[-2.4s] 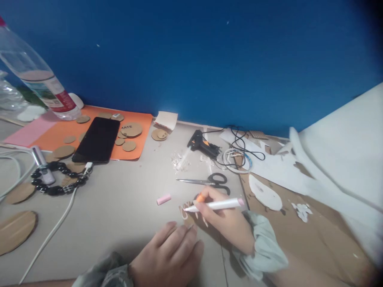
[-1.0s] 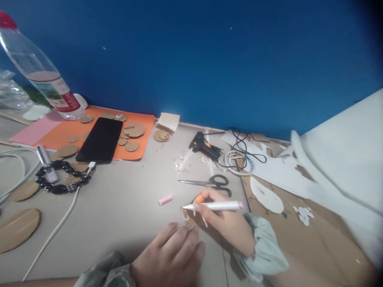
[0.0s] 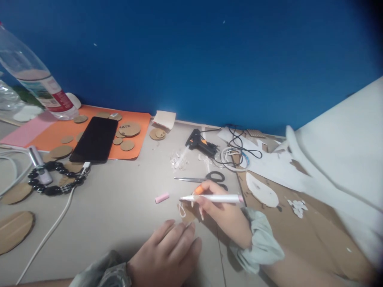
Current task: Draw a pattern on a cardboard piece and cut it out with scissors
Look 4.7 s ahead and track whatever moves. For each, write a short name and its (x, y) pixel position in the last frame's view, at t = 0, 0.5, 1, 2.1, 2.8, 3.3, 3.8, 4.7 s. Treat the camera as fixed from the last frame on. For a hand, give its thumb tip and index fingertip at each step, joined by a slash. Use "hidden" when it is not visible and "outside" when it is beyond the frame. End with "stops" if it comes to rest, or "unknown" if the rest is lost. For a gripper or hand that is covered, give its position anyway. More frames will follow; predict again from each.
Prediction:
left hand: (191, 253)/(199, 242) (191, 250)/(198, 242) (191, 247)/(197, 242) (192, 250)/(198, 243) (207, 278)/(199, 242) (205, 282)/(198, 243) (206, 283)/(198, 243) (205, 286)/(198, 244)
right hand: (195, 194)/(198, 198) (201, 193)/(205, 205) (199, 193)/(206, 202) (198, 196)/(202, 202) (196, 195)/(202, 203) (197, 196)/(204, 206) (198, 197)/(206, 207) (200, 195)/(208, 206)

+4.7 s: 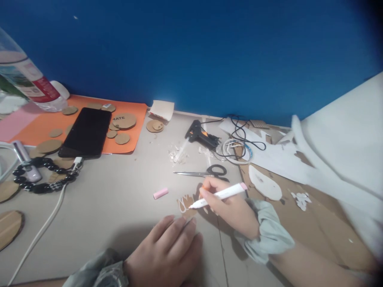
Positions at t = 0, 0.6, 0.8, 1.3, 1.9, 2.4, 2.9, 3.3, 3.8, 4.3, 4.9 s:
right hand: (201, 190)/(209, 201) (201, 186)/(208, 199) (199, 185)/(205, 195) (198, 184)/(205, 195) (200, 186)/(208, 198) (201, 186)/(209, 198) (199, 184)/(207, 195) (196, 184)/(203, 194) (196, 186)/(204, 196) stops

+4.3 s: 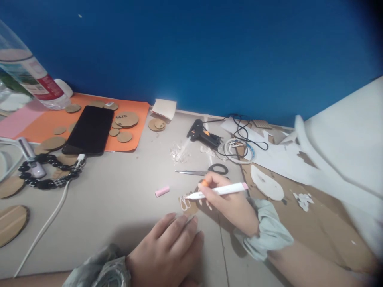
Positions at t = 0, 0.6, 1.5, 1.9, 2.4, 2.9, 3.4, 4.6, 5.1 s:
white marker with pink end: (217, 191) (219, 190) (220, 192) (225, 188) (224, 193) (221, 191) (221, 192) (222, 193) (224, 191)
left hand: (206, 277)/(200, 235) (205, 278)/(201, 235) (206, 278)/(201, 235) (196, 247)/(204, 234) (193, 243)/(200, 230) (194, 243)/(199, 232) (194, 242)/(199, 233) (201, 270)/(199, 234) (202, 279)/(198, 233)
right hand: (199, 184)/(206, 194) (201, 182)/(208, 194) (202, 185)/(210, 197) (211, 180)/(207, 186) (203, 183)/(213, 194) (200, 185)/(207, 192) (199, 185)/(208, 194) (200, 187)/(210, 197) (204, 185)/(214, 196)

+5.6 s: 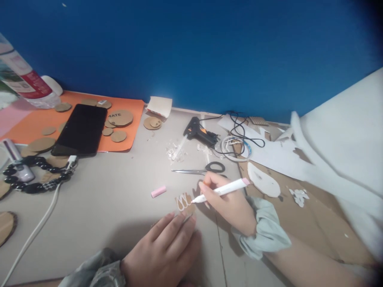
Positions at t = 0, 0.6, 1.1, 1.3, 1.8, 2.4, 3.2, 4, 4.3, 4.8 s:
left hand: (201, 282)/(196, 235) (200, 281)/(197, 234) (198, 278)/(197, 235) (199, 278)/(198, 234) (200, 281)/(197, 235) (198, 279)/(197, 233) (203, 281)/(198, 235) (194, 254)/(197, 234) (202, 270)/(199, 238) (200, 262)/(202, 245)
right hand: (201, 184)/(211, 196) (198, 181)/(206, 191) (198, 181)/(207, 191) (197, 181)/(208, 192) (198, 182)/(208, 193) (200, 182)/(210, 193) (199, 185)/(210, 197) (199, 183)/(208, 195) (204, 178)/(212, 193) (203, 183)/(199, 188)

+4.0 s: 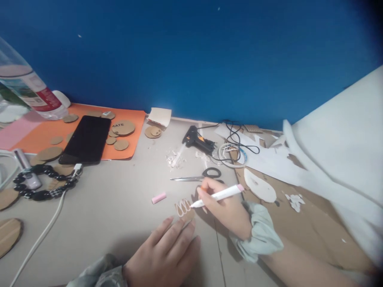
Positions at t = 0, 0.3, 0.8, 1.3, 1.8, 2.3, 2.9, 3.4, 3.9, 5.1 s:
white marker with pink end: (217, 197) (220, 193) (217, 196) (216, 196) (219, 191) (220, 191) (217, 197) (222, 196) (218, 205) (223, 199)
left hand: (195, 258)/(196, 239) (202, 274)/(199, 243) (200, 266)/(201, 249) (205, 276)/(202, 241) (197, 257)/(200, 244) (196, 257)/(203, 250) (201, 265)/(200, 243) (191, 251)/(199, 244) (202, 263)/(206, 259) (196, 268)/(186, 213)
right hand: (199, 188)/(207, 199) (203, 183)/(210, 197) (202, 188)/(198, 193) (200, 188)/(197, 192) (201, 181)/(202, 192) (202, 181)/(200, 184) (194, 193)/(201, 201) (202, 185)/(198, 186) (196, 198)/(186, 194) (202, 184)/(195, 186)

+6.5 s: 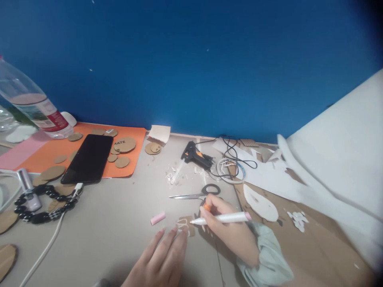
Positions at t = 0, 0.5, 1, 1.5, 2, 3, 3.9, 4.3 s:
left hand: (170, 260)/(185, 242) (170, 261)/(185, 242) (170, 262)/(186, 243) (175, 267)/(187, 243) outside/(187, 242) outside/(189, 241) stops

